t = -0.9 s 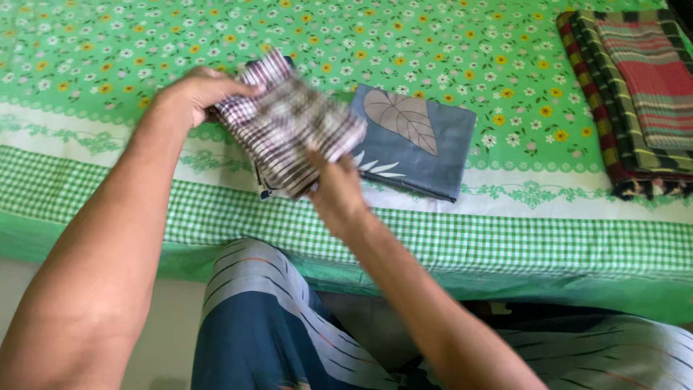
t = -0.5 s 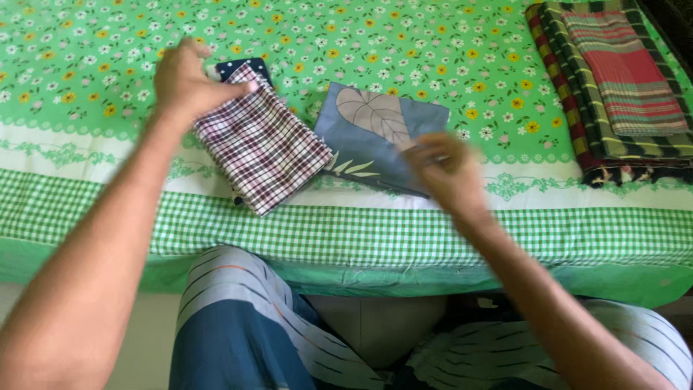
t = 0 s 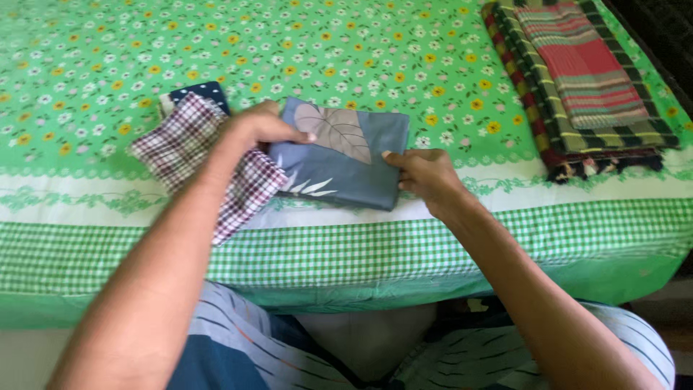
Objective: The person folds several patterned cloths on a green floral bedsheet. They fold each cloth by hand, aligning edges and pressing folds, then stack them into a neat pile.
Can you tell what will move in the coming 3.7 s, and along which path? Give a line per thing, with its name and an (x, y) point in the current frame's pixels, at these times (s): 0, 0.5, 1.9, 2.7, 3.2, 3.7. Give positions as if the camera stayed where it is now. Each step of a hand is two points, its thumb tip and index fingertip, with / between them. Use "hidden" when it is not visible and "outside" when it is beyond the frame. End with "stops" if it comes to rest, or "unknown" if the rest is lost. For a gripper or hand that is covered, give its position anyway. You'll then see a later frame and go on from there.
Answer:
maroon and white plaid cloth: (208, 165) (208, 165) (208, 165) (208, 165) (215, 169) (212, 150)
blue-grey leaf-print cloth: (342, 154) (432, 67) (463, 84) stops
left hand: (313, 140)/(285, 122) (424, 24)/(401, 2) (475, 102)/(481, 66) (334, 56)/(318, 26) (183, 173)/(174, 179) (176, 136)/(182, 131)
right hand: (387, 154)/(389, 164) (458, 109)/(449, 103) (423, 133)/(491, 106) (399, 121)/(445, 94) (243, 170)/(265, 172) (245, 151)/(255, 123)

